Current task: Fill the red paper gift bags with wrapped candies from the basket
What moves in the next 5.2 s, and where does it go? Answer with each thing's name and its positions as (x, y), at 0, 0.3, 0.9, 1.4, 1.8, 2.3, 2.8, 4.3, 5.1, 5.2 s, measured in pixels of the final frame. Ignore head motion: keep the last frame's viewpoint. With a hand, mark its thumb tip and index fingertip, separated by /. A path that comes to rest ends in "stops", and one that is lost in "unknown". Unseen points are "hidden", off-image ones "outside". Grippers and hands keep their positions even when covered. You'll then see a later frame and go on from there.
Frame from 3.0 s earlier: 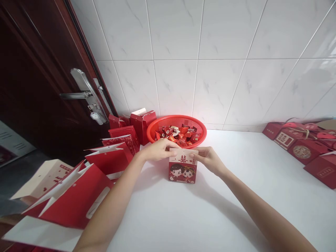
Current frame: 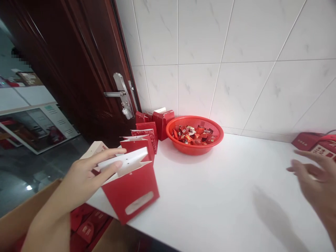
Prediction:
red paper gift bag with oval window: (131, 188) (190, 172) (204, 169) stops
left hand: (121, 160)/(123, 156) (177, 148)/(176, 159) (203, 142)/(202, 146) (202, 136)/(203, 133) (204, 130)/(196, 132) (204, 121)/(197, 126) (202, 125)/(203, 125) (198, 137)/(199, 134) (190, 122)/(193, 118) (188, 122)/(191, 117)
right hand: (279, 155)/(282, 150) (224, 167)/(221, 153) (226, 174)/(230, 153) (222, 162)/(216, 166) (220, 163)/(214, 168) (220, 162)/(216, 167) (220, 155)/(218, 158) (204, 123)/(207, 122) (206, 119)/(207, 120) (206, 119)/(207, 121)

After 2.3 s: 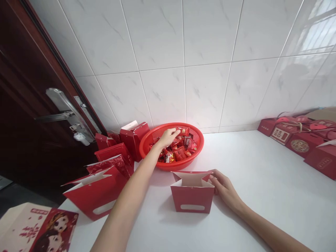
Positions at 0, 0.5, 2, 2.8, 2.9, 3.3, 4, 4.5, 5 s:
bunch of red and gold wrapped candies: hidden hidden (185, 132) (184, 129) (185, 130) (183, 131) (182, 135) (178, 136) (179, 133)
left hand: (182, 130)/(176, 137) (181, 135)/(183, 133) (180, 149)/(181, 144) (168, 135)/(170, 129) (165, 134)/(167, 128) (175, 146)/(178, 143) (173, 144)/(173, 137) (176, 142)/(175, 131) (172, 132)/(173, 133)
right hand: (208, 173)/(206, 179) (206, 165)/(205, 167) (182, 132)/(185, 130) (184, 128)/(185, 129) (184, 128)/(185, 130) (182, 129)/(186, 130) (182, 132)/(185, 131) (176, 134)/(176, 134) (178, 137)/(181, 133)

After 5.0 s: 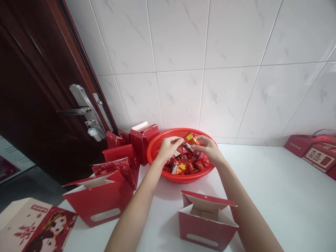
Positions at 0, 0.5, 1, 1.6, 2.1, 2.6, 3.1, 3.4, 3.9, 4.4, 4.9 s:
bunch of red and gold wrapped candies: (192, 141) (192, 142) (191, 142) (192, 145) (199, 141) (198, 143) (199, 143) (199, 143) (201, 143) (201, 142) (203, 141)
white and red candy packet: hidden hidden hidden hidden hidden (178, 153) (183, 143) (184, 145) (186, 143) (185, 135) hidden
left hand: (184, 139)/(184, 140) (185, 138)/(184, 139) (186, 137)/(186, 139) (187, 138)/(187, 140) (179, 150)/(180, 151) (176, 158)/(179, 151) (188, 149)/(187, 142) (191, 143)/(189, 146) (189, 141)/(187, 145) (181, 140)/(184, 143) (169, 144)/(177, 137)
right hand: (191, 145)/(194, 141) (188, 150)/(188, 140) (190, 142)/(185, 143) (192, 141)/(191, 147) (196, 136)/(193, 138) (195, 135)/(194, 138) (195, 136)/(193, 138) (195, 137)/(193, 137) (197, 137)/(195, 136) (199, 137)/(195, 137) (199, 135)/(196, 135)

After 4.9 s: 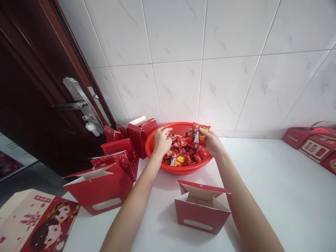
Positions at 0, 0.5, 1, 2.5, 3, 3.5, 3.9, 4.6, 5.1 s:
cream patterned candy packet: hidden hidden hidden hidden hidden hidden hidden (179, 131) (183, 123)
left hand: (167, 138)/(175, 130) (185, 156)/(186, 158) (178, 153)/(177, 158) (190, 138)/(190, 138) (185, 133)/(187, 137) (174, 148)/(177, 148) (178, 145)/(178, 143) (178, 131)/(178, 133) (183, 124)/(181, 123)
right hand: (197, 128)/(193, 128) (197, 127)/(196, 129) (195, 128)/(195, 129) (191, 135)/(191, 133) (192, 134)/(192, 132) (193, 131)/(195, 131) (196, 129)/(197, 130) (198, 128)/(200, 129) (190, 133)/(191, 134)

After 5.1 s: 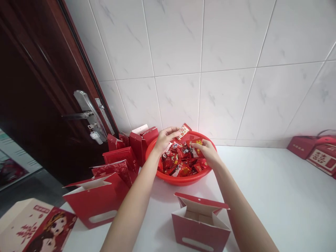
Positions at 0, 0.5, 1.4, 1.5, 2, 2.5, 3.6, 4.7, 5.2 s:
cream patterned candy packet: (183, 132) (187, 144) (186, 142) (186, 142) (185, 144) (184, 146) hidden hidden (166, 148)
left hand: (183, 134)/(181, 132) (187, 140)/(185, 134) (185, 137)/(184, 136) (186, 137)/(185, 137) (187, 138)/(187, 137) (185, 139)/(188, 138) (181, 136)/(181, 134) (190, 141)/(190, 133) (183, 164)/(190, 162)
right hand: (190, 142)/(192, 143) (190, 143)/(189, 141) (188, 148)/(189, 141) (188, 148)/(190, 142) (188, 149)/(190, 142) (188, 145)/(189, 143) (190, 142)/(190, 141) (192, 138)/(192, 136) (198, 137)/(200, 138)

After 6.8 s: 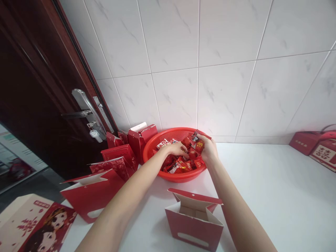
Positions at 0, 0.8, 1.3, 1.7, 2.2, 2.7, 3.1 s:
left hand: (189, 160)/(185, 158) (182, 170)/(184, 161) (186, 172)/(191, 163) (187, 173)/(191, 164) (189, 153)/(191, 156) (186, 143)/(187, 146) (186, 132)/(190, 129)

